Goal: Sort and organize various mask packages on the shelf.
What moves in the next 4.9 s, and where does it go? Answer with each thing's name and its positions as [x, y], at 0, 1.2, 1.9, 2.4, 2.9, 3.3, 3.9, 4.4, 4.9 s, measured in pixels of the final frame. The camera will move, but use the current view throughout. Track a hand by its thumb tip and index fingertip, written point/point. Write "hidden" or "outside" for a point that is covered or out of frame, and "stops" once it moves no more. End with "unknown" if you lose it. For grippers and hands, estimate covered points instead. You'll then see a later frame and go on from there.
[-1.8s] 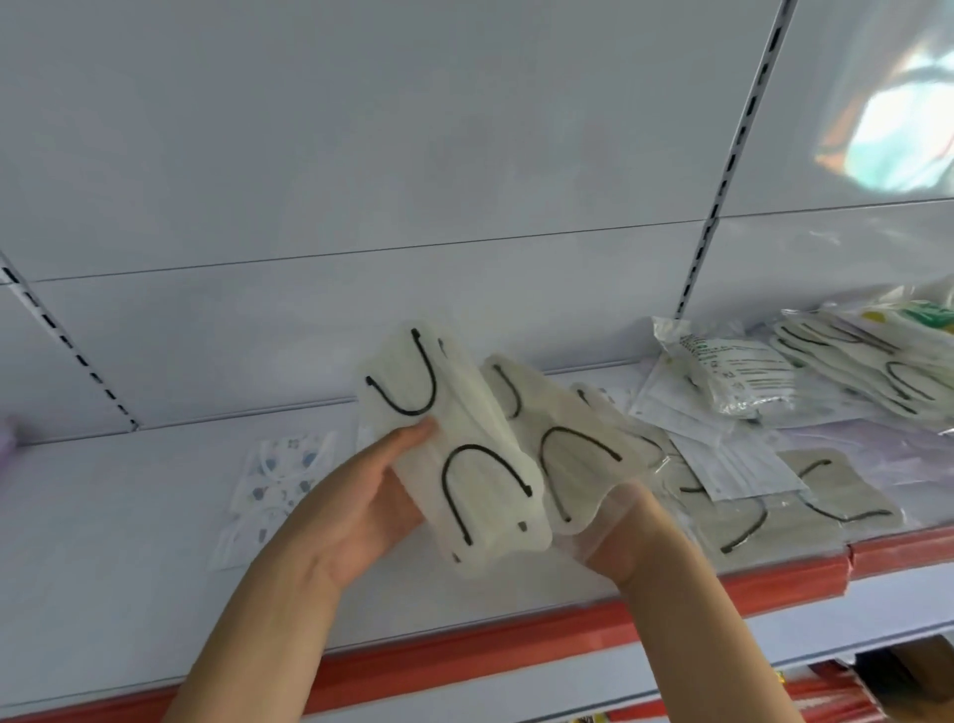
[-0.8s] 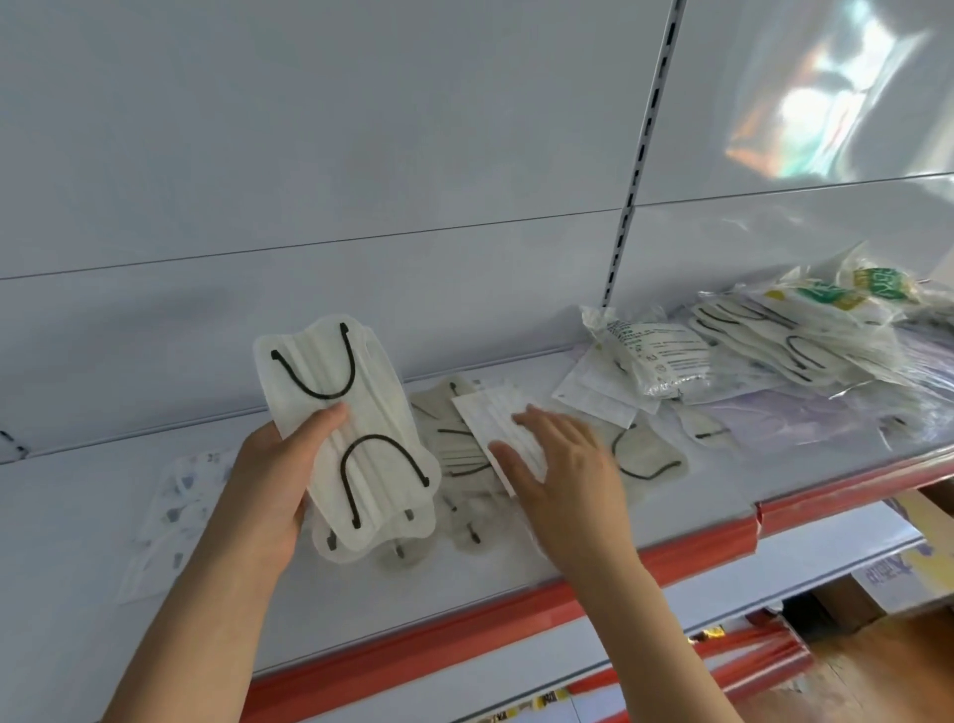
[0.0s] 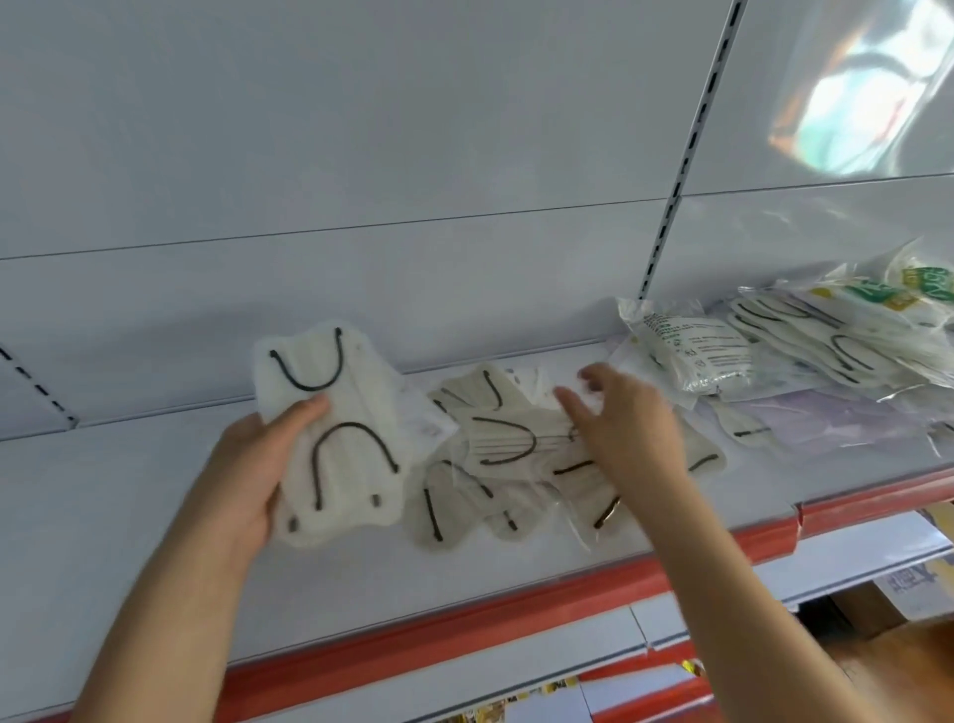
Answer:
stack of white masks with black loops: [334, 429] [225, 479] [199, 466] outside outside outside stops
stack of blue-patterned masks: [238, 480] [238, 480] [238, 480] [238, 480] [238, 480] [238, 480] [134, 509] outside outside
stack of grey masks with black loops: [474, 462] [459, 440] [489, 458] stops
left hand: [328, 401]/[336, 402] [214, 452]/[228, 450] [174, 450]/[196, 425] outside outside outside [235, 491]/[166, 483] [64, 441]/[133, 464] [43, 485]/[30, 461]
right hand: [555, 391]/[574, 389] [440, 467]/[493, 421] [176, 440]/[229, 407] outside outside outside [351, 474]/[361, 475] [223, 503]/[242, 504] [218, 465]/[276, 446]

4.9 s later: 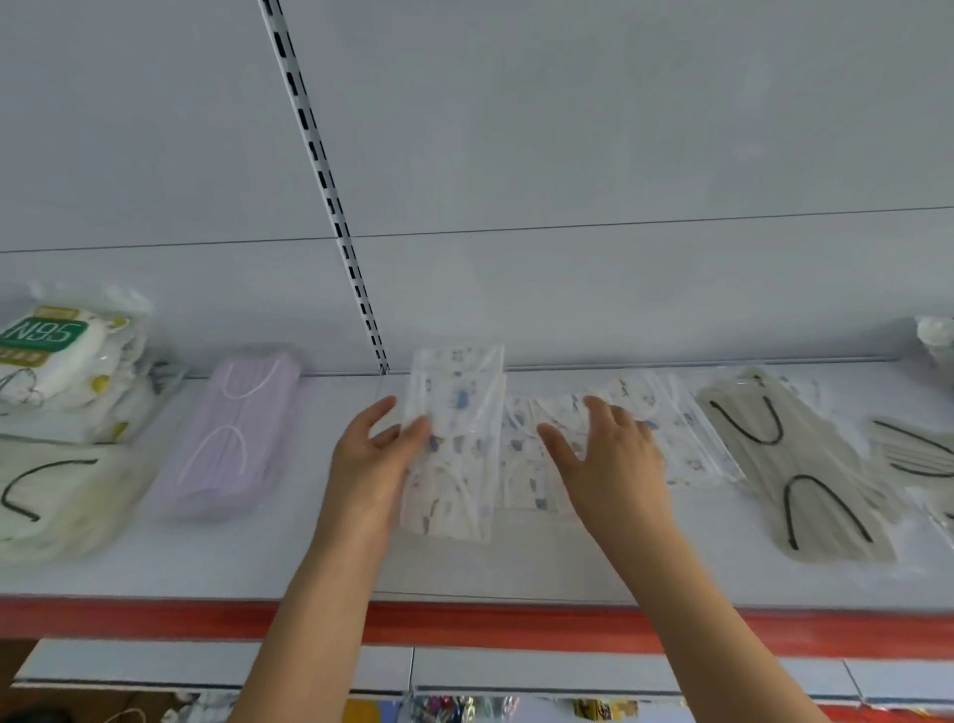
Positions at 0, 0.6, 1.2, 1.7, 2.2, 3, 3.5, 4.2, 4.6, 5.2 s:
stack of blue-patterned masks: [453, 443] [462, 455] [443, 445] [434, 435] [473, 459] [565, 438] [508, 438] [523, 450] [577, 437] [525, 429]
stack of grey masks with black loops: [794, 470] [794, 470] [794, 470] [794, 470] [794, 470] [794, 470] [794, 470] [794, 470] [794, 470] [706, 479]
left hand: [428, 420]/[409, 399] [428, 441]/[435, 442] [404, 433]/[407, 417] [392, 426]/[412, 415] [444, 430]/[456, 418] [551, 422]/[567, 410] [503, 416]/[517, 406] [520, 425]/[521, 398] [580, 415]/[588, 402] [541, 405]/[536, 383]
right hand: [547, 428]/[577, 419] [585, 436]/[618, 416] [535, 434]/[566, 405] [544, 426]/[553, 397] [532, 388]/[524, 373] [635, 355]/[624, 376] [637, 396]/[662, 403] [646, 396]/[638, 390] [625, 380]/[636, 348] [639, 475]/[664, 401]

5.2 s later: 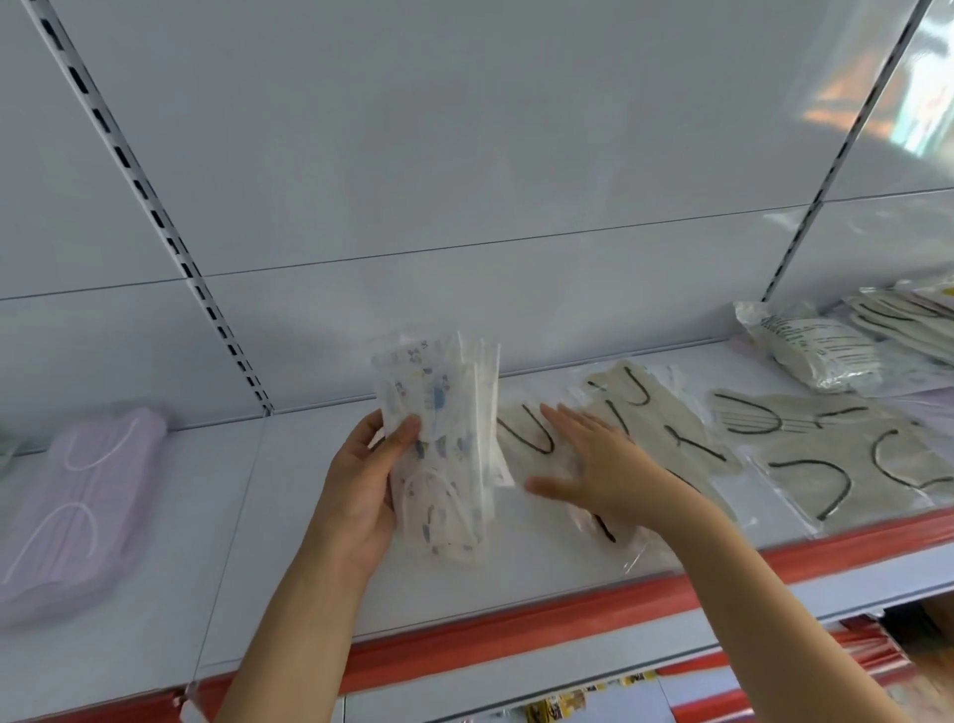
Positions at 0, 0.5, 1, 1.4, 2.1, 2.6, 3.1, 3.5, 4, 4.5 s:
stack of blue-patterned masks: [440, 447] [389, 434] [403, 444] [422, 440] [540, 420] [549, 419] [581, 417] [549, 379] [87, 463] outside
stack of grey masks with black loops: [574, 470] [503, 497] [547, 499] stops
single grey mask packet: [663, 422] [663, 422] [627, 393] [534, 492] hidden hidden hidden hidden hidden hidden
left hand: [418, 424]/[417, 403] [368, 417]/[396, 404] [378, 417]/[407, 408] [392, 409]/[416, 396] [512, 385]/[538, 377] [528, 386]/[524, 358] [584, 444]/[563, 399] [505, 425]/[505, 418] [23, 528]/[27, 490] outside
right hand: [522, 476]/[542, 402] [475, 450]/[482, 406] [656, 421]/[660, 436] [592, 400]/[635, 381] [563, 406]/[554, 393] [613, 344]/[590, 327] [589, 392]/[595, 358] [576, 353]/[594, 310] [167, 425]/[175, 404] outside

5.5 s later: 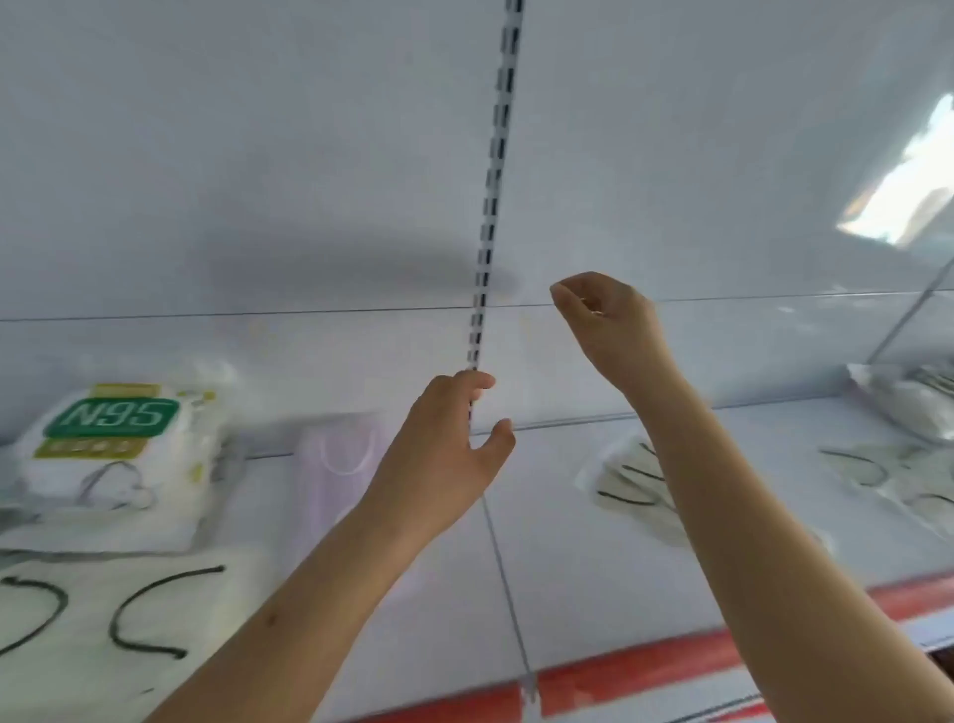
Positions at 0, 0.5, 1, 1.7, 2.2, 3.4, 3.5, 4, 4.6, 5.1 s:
stack of grey masks with black loops: [641, 484] [650, 510] [726, 476] [704, 468] [761, 484] [733, 514] [730, 509] [761, 502] [857, 487] [831, 441]
single blue-patterned mask packet: hidden hidden hidden hidden hidden outside [947, 500] [947, 490] [947, 476] [947, 476]
mask bag with printed text: [912, 400] [912, 400] [912, 400] [912, 400] [912, 400] [912, 400] [912, 400] [912, 400] [912, 400] [951, 403]
left hand: [507, 419]/[496, 373] [698, 503]/[613, 478] [782, 479]/[724, 451] [797, 442]/[785, 444] [837, 448]/[840, 456] [812, 458]/[800, 458] [805, 451]/[794, 450] [843, 442]/[830, 445] outside/[945, 425] [951, 379]/[933, 382]
right hand: [555, 289]/[547, 300] [732, 519]/[743, 499] [829, 476]/[813, 471] [847, 468]/[837, 474] outside [926, 478]/[944, 452] [928, 498]/outside [876, 480]/[852, 454] outside outside

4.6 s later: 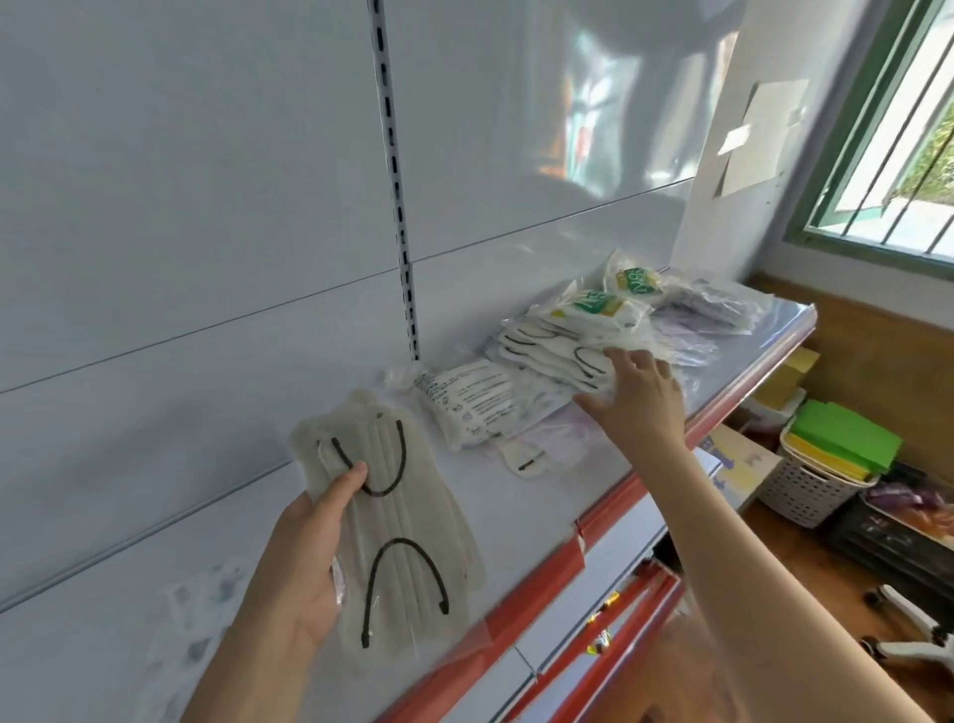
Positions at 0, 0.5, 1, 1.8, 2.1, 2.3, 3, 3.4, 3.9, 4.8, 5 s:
stack of grey masks with black loops: [391, 529] [382, 457] [324, 528] [366, 527] [390, 523] [310, 526] outside hidden hidden hidden hidden
bunch of white masks with black loops: [559, 355] [477, 367] [255, 552] stops
mask bag with printed text: [470, 400] [465, 398] [461, 397] [408, 409] stops
patterned mask packet with white loops: hidden hidden hidden [528, 401] [499, 379] [446, 445] hidden hidden hidden hidden [445, 442]
thin purple mask packet: [566, 440] [566, 440] [566, 440] [531, 425] [514, 418] [524, 419] hidden hidden hidden hidden [516, 464]
left hand: [369, 460]/[381, 457] [360, 400]/[363, 401] [289, 474]/[301, 473] [341, 473]/[340, 472] [353, 475]/[360, 474] [269, 478]/[274, 468] outside unknown
right hand: [581, 391]/[606, 354] [497, 419]/[486, 426] [464, 445]/[465, 376] [539, 445]/[536, 438] [524, 380]/[513, 373] [464, 489]/[439, 493] outside unknown

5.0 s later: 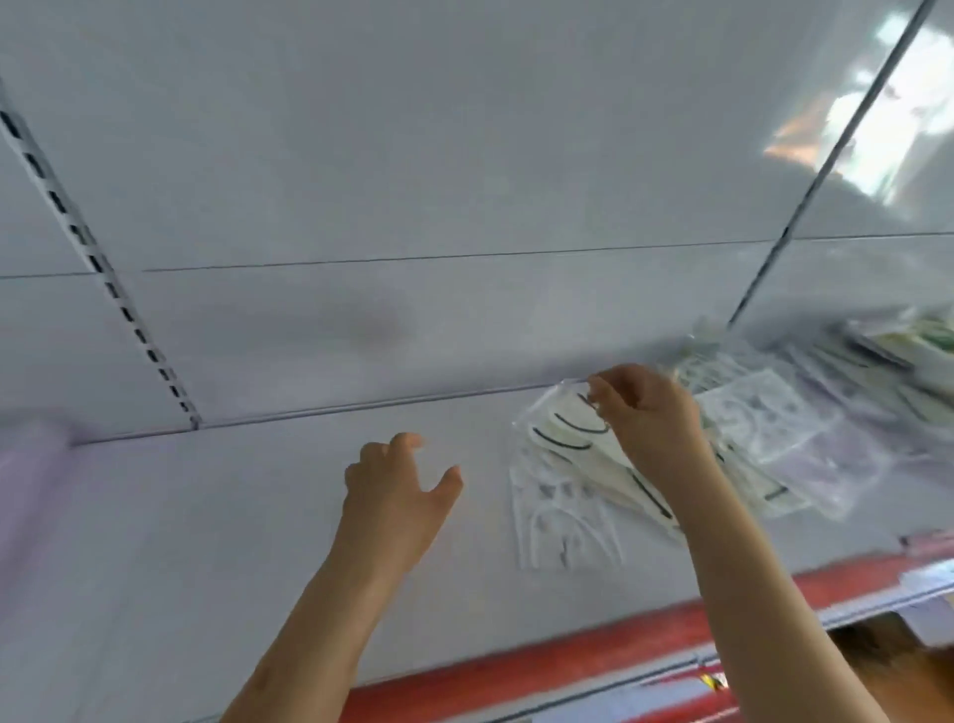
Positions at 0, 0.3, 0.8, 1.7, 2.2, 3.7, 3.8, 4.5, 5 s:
bunch of white masks with black loops: [604, 455] [617, 439] [565, 440] [520, 479] [450, 463] [577, 443] [576, 444] [615, 466] [617, 472]
patterned mask packet with white loops: [763, 414] [763, 414] [763, 414] [763, 414] [763, 414] [763, 414] [763, 414] [763, 414] [868, 416]
thin purple mask packet: [827, 465] [827, 465] [827, 465] [827, 465] [827, 465] [827, 465] [827, 465] [827, 465] [890, 438]
single white mask with black loops: hidden [772, 485] [772, 485] [772, 485] [772, 485] [772, 485] [772, 485] [795, 485] [774, 469]
left hand: [457, 462]/[421, 431] [565, 454]/[525, 425] [644, 439]/[594, 451] [503, 470]/[500, 453] [442, 464]/[438, 441] [559, 415]/[572, 420] [580, 443]/[579, 434] [609, 444]/[605, 430] [612, 451]/[608, 436]
right hand: [596, 384]/[590, 393] [627, 477]/[645, 462] [657, 501]/[607, 504] [592, 476]/[571, 453] [635, 408]/[623, 413] [601, 482]/[582, 450] [603, 497]/[576, 472] [755, 480]/[777, 474] [917, 437]/[899, 441]

